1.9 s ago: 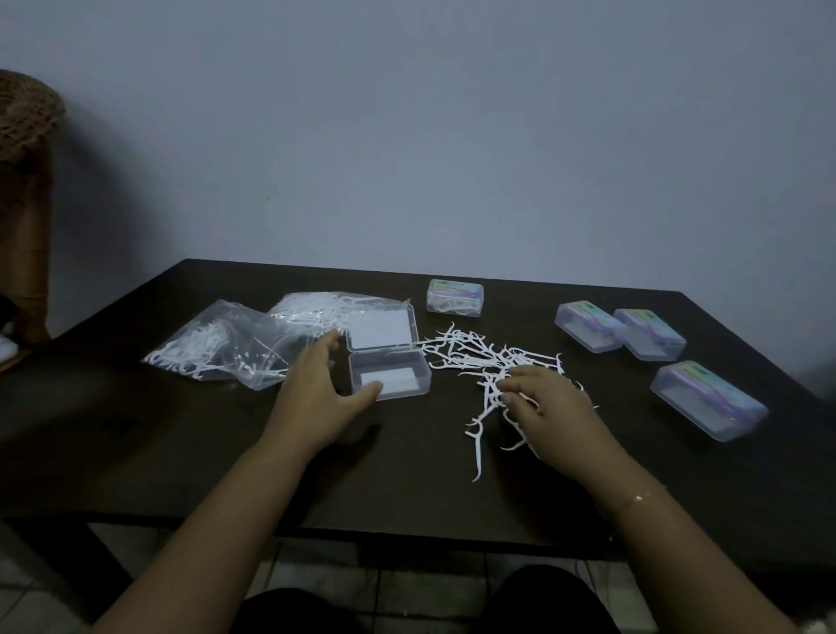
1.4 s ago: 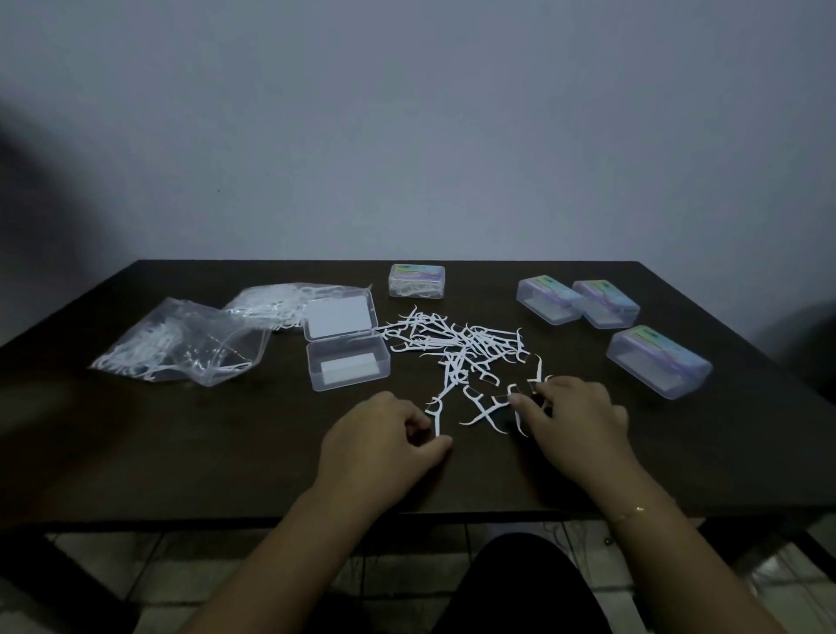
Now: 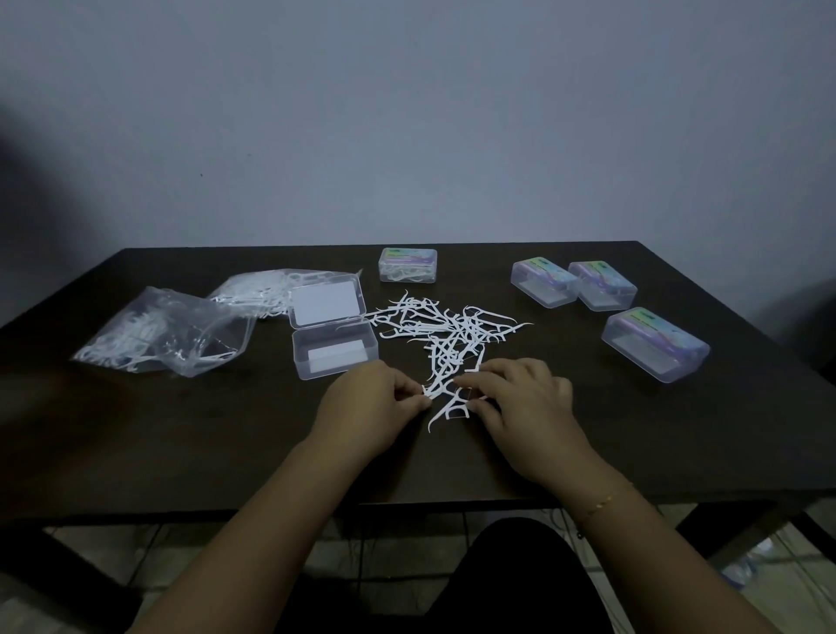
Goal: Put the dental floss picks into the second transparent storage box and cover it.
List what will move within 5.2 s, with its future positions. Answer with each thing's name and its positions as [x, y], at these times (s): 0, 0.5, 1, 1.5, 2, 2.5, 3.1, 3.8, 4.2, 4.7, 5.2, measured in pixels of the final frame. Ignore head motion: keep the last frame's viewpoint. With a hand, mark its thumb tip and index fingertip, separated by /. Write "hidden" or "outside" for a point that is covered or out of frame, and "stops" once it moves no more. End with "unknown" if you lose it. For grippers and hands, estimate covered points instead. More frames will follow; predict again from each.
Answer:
bunch of white floss picks: [449, 390] [448, 383] [447, 373] [440, 370] [437, 381] [362, 318] [339, 345] [345, 345] [345, 345] [345, 345] hidden
left hand: [430, 392]/[425, 385] [437, 387]/[415, 371] [450, 380]/[425, 374] [425, 379]/[423, 391] [422, 388]/[414, 390] [342, 333]/[336, 326] [329, 329]/[321, 308] [329, 333]/[322, 316] [332, 336]/[325, 317] [334, 337]/[327, 317] [342, 348]/[330, 305]
right hand: [466, 392]/[449, 372] [462, 384]/[431, 343] [482, 356]/[452, 334] [456, 358]/[450, 352] [453, 365]/[455, 369] [387, 307]/[383, 301] [370, 323]/[358, 318] [390, 337]/[412, 322] [409, 331]/[413, 331] [409, 300]/[402, 295] [374, 331]/[352, 311]

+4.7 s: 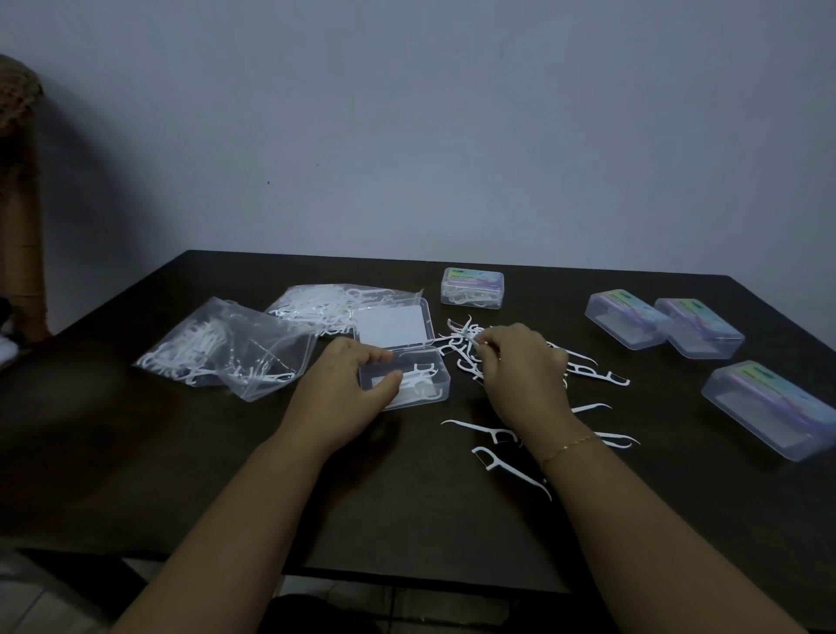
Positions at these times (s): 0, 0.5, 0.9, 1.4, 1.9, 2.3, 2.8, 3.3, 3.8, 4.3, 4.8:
white floss pick: [512, 471] [512, 471] [512, 471] [510, 467] [468, 470] [467, 500] [461, 465] [459, 456] [413, 365] hidden hidden
small bunch of white floss picks: [609, 439] [609, 439] [595, 436] [577, 433] [573, 429] [573, 433] [578, 437] [512, 381] [429, 385] hidden hidden
small bunch of white floss picks: hidden hidden hidden hidden hidden hidden hidden hidden hidden [496, 388] [510, 402]
left hand: [400, 368]/[392, 345] [410, 384]/[397, 332] [403, 379]/[401, 342] [555, 485]/[505, 427] [515, 453]/[490, 436] [506, 493]/[481, 462] [460, 473]/[459, 467] [454, 474]/[460, 458] [403, 372]/[416, 362] [445, 355]/[444, 333] [531, 413]/[504, 388]
right hand: [482, 333]/[473, 326] [444, 367]/[420, 341] [510, 330]/[490, 315] [583, 437]/[576, 384] [578, 432]/[579, 434] [575, 446]/[584, 442] [581, 453]/[588, 454] [515, 383]/[517, 396] [476, 338]/[463, 324] [531, 396]/[533, 393] [531, 391]/[526, 384]

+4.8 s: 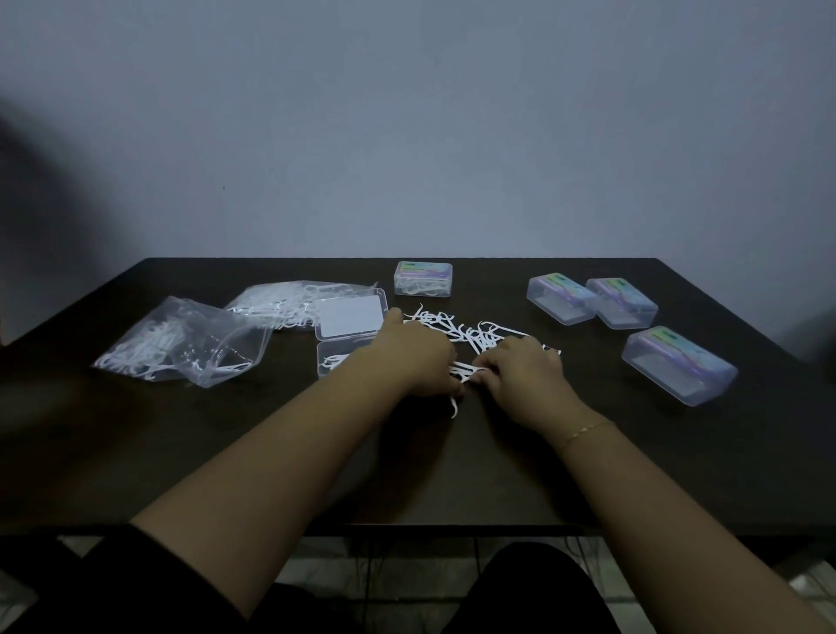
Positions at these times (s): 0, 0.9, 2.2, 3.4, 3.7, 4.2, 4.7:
small bunch of white floss picks: [452, 375] [442, 378] [381, 310] [355, 359] hidden hidden hidden
few white floss picks: [470, 371] [484, 374] [503, 351] [377, 341] [374, 343] [367, 354] hidden
left hand: [469, 383]/[448, 364] [432, 377]/[427, 374] [376, 325]/[387, 307] [374, 376]/[319, 289] [375, 373]/[329, 292] [375, 377]/[356, 336] [373, 367]/[356, 328]
right hand: [470, 364]/[468, 359] [496, 364]/[498, 366] [505, 354]/[499, 344] [380, 328]/[370, 316] [390, 330]/[384, 331] [380, 329]/[370, 332] [370, 353]/[375, 327]

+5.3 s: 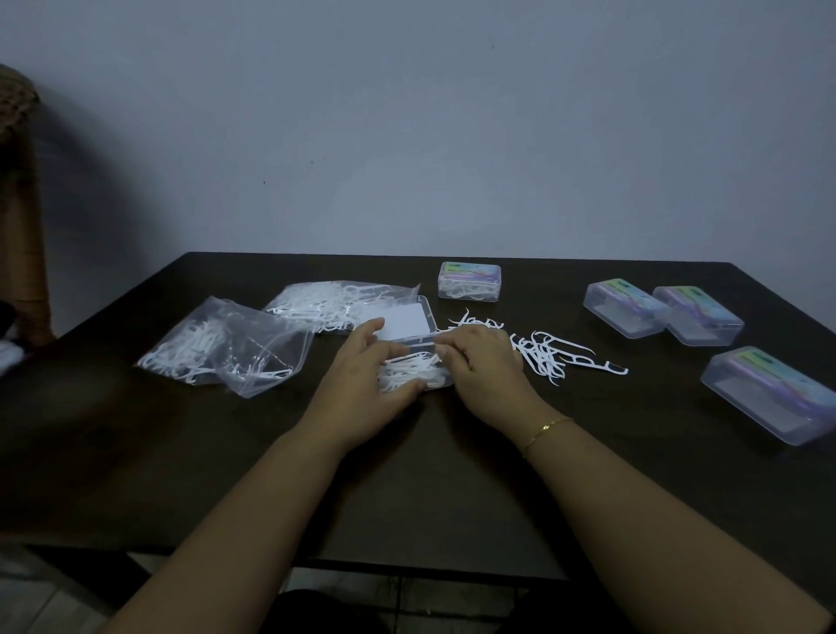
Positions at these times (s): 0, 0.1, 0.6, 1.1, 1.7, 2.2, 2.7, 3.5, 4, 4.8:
bunch of white floss picks: hidden hidden hidden hidden [538, 353] [533, 354] [534, 351] [468, 304] [415, 344] [413, 356]
tangled white floss picks: hidden hidden hidden hidden [569, 353] [557, 350] [562, 360] [539, 346] [535, 351] [521, 329]
left hand: [419, 384]/[409, 346] [417, 383]/[403, 340] [414, 377]/[400, 341] [482, 379]/[473, 341] [571, 363]/[516, 346] [528, 354]/[525, 353] [516, 335]/[524, 334] [437, 300]/[442, 296] [390, 340]/[390, 325] [373, 336]/[388, 320]
right hand: [438, 341]/[430, 334] [440, 341]/[436, 325] [437, 337]/[429, 339] [537, 329]/[521, 322] [566, 361]/[575, 326] [566, 349]/[568, 358] [561, 368]/[576, 371] [550, 334]/[541, 328] [548, 341]/[543, 329] [521, 322]/[521, 312]

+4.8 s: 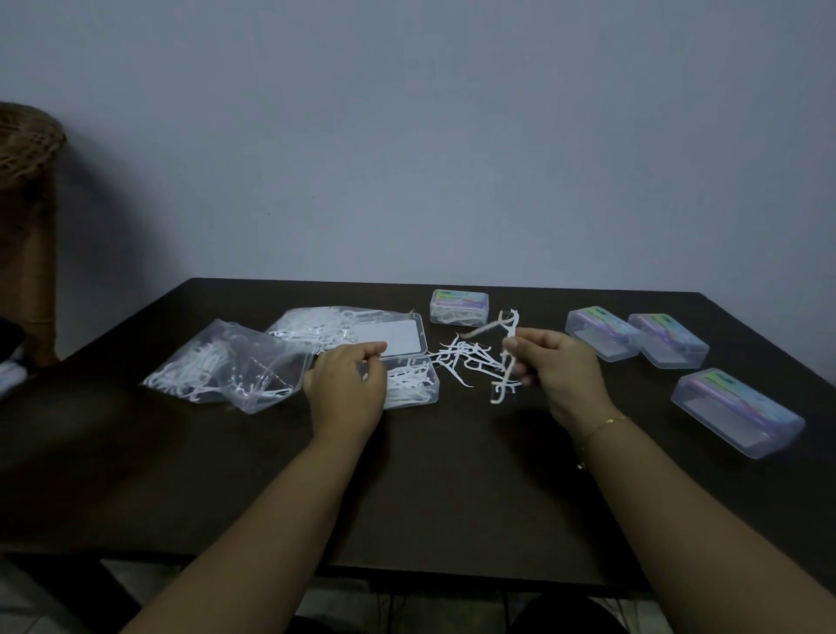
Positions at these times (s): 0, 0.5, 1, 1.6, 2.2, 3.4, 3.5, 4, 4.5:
tangled white floss picks: [506, 350] [417, 347] [412, 368] [416, 368] [408, 367] hidden hidden hidden hidden
left hand: [369, 355]/[384, 341] [364, 353]/[380, 340] [369, 344]/[376, 337] [382, 360]/[390, 333] [410, 365]/[392, 331] [412, 376]/[381, 322] [411, 378]/[380, 325] [434, 385]/[430, 369] [486, 414]/[456, 426]
right hand: [506, 343]/[506, 335] [416, 334]/[416, 328] [427, 348]/[414, 337] [433, 355]/[424, 355] [476, 361]/[483, 362] [416, 356]/[409, 358] [426, 345]/[419, 344] [508, 346]/[495, 342] [513, 395]/[510, 397]

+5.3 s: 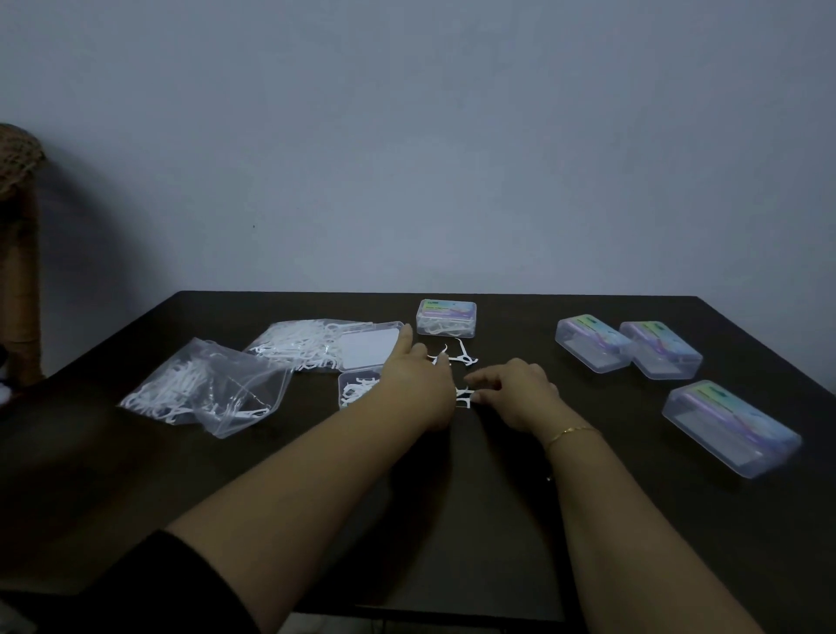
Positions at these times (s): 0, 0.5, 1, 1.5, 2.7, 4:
few white floss picks: hidden hidden [457, 387] [463, 389] [410, 357] [377, 389]
few white floss picks: [465, 399] [472, 396] [470, 401] [471, 401] [475, 395] [392, 391]
left hand: [439, 387]/[442, 342] [458, 385]/[465, 377] [459, 395]/[433, 383] [450, 390]/[441, 393] [399, 357]/[398, 358] [339, 366]/[354, 354]
right hand: [469, 389]/[462, 376] [469, 389]/[464, 376] [485, 393]/[463, 356] [482, 388]/[463, 371] [486, 409]/[501, 404] [403, 373]/[392, 357]

